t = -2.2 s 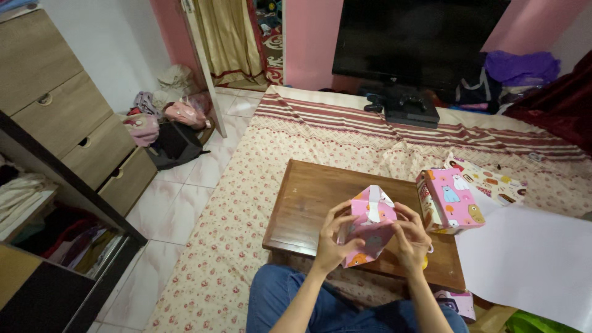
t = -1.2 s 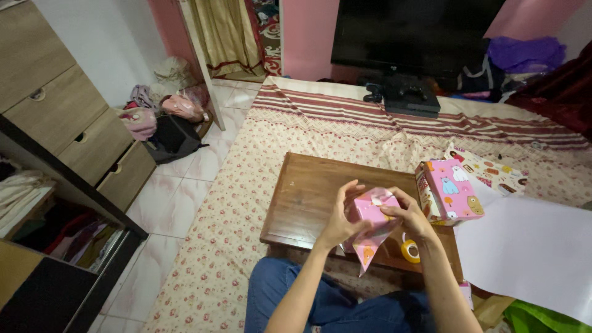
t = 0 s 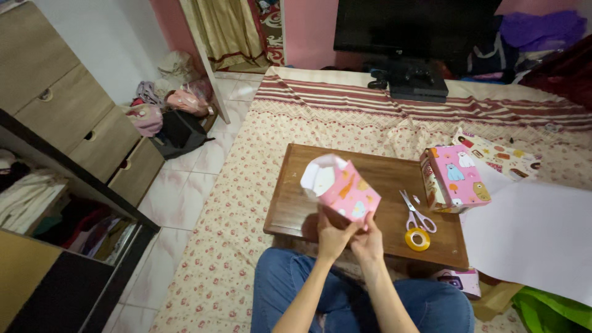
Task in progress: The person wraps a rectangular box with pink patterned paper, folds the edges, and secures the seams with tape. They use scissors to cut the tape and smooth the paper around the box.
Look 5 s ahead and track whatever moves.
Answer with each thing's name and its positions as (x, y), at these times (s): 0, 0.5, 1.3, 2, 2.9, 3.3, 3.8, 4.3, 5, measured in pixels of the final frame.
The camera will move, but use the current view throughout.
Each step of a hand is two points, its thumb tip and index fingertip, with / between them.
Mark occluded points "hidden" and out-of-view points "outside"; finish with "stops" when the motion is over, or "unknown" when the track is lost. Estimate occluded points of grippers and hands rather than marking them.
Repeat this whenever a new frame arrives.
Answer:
small box partly wrapped in pink patterned paper: (344, 190) (360, 201) (365, 202) (363, 202) (368, 200) (371, 201) (363, 206) stops
left hand: (359, 222)/(326, 201) (354, 223)/(340, 194) (347, 231)/(335, 196) (345, 232)/(342, 198) (346, 233)/(347, 196) (349, 231)/(349, 194) (344, 191)/(344, 154) (376, 174)/(382, 174) (379, 191)/(383, 187)
right hand: (370, 213)/(359, 208) (355, 250)/(346, 241) (391, 170)/(387, 167) (358, 173)/(348, 157) (359, 158)/(349, 158) (412, 206)/(405, 174) (376, 214)/(389, 197) (373, 215)/(381, 196) (375, 215)/(379, 196)

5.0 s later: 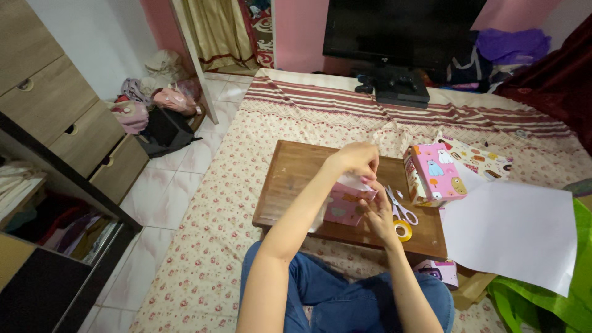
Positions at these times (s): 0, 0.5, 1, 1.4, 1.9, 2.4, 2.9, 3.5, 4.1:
left hand: (367, 179)/(370, 175) (358, 169)/(359, 166) (368, 177)/(367, 171) (362, 180)/(367, 169) (355, 174)/(364, 169) (367, 176)/(363, 165) (368, 173)/(364, 172) (332, 194)/(326, 175) (356, 205)/(348, 181)
right hand: (362, 202)/(366, 184) (361, 207)/(368, 178) (356, 205)/(361, 181) (377, 179)/(371, 169) (373, 177)/(374, 176) (376, 172)/(378, 174) (375, 179)/(382, 179) (374, 176)/(378, 179) (373, 178)/(368, 176)

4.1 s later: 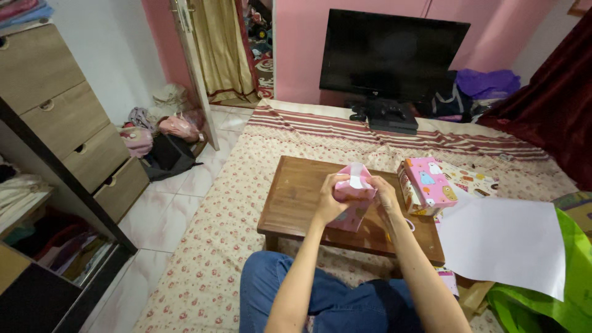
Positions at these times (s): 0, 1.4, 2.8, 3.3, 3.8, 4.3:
left hand: (356, 201)/(348, 179) (356, 194)/(350, 185) (364, 197)/(361, 187) (364, 198)/(363, 187) (363, 196)/(362, 186) (364, 195)/(362, 182)
right hand: (370, 180)/(365, 180) (372, 203)/(378, 193) (375, 191)/(371, 191) (375, 195)/(371, 191) (379, 192)/(371, 195) (378, 191)/(371, 195)

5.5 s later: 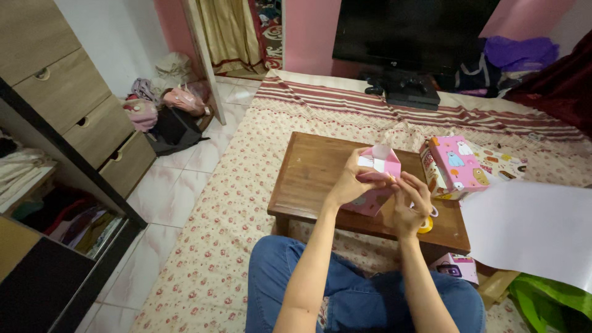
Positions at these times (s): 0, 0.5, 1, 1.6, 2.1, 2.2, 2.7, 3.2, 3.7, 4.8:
left hand: (384, 187)/(386, 175) (375, 189)/(369, 161) (361, 174)/(363, 172) (361, 174)/(360, 169) (362, 169)/(365, 168) (362, 169)/(364, 168) (367, 173)/(366, 169) (366, 170)/(365, 173) (367, 171)/(365, 174) (363, 163)/(365, 164)
right hand: (394, 186)/(398, 178) (394, 185)/(396, 181) (396, 180)/(394, 177) (395, 180)/(394, 178) (397, 179)/(395, 177) (397, 179)/(395, 177) (393, 178)/(394, 178) stops

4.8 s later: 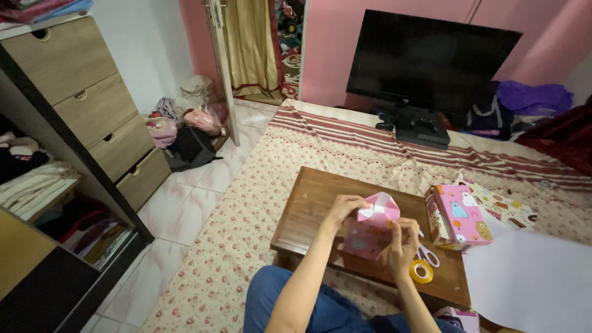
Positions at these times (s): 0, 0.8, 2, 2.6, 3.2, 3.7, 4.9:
right hand: (395, 224)/(395, 228) (392, 194)/(396, 184) (370, 201)/(366, 194) (365, 201)/(365, 197) (377, 191)/(385, 191) (413, 204)/(397, 197) (393, 217)/(389, 213)

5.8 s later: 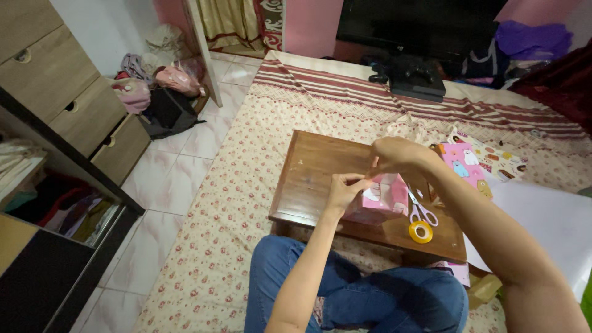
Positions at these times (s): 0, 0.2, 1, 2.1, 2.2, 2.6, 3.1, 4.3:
left hand: (370, 183)/(371, 181) (370, 183)/(370, 186) (369, 182)/(371, 179) (399, 167)/(391, 164) (396, 163)/(391, 163) (368, 175)/(368, 171) (368, 200)/(370, 190) (373, 186)/(373, 180)
right hand: (371, 178)/(374, 169) (373, 178)/(376, 167) (419, 143)/(418, 142) (392, 179)/(388, 177) (392, 178)/(388, 176) (397, 175)/(396, 166) (394, 202)/(398, 193) (397, 187)/(395, 183)

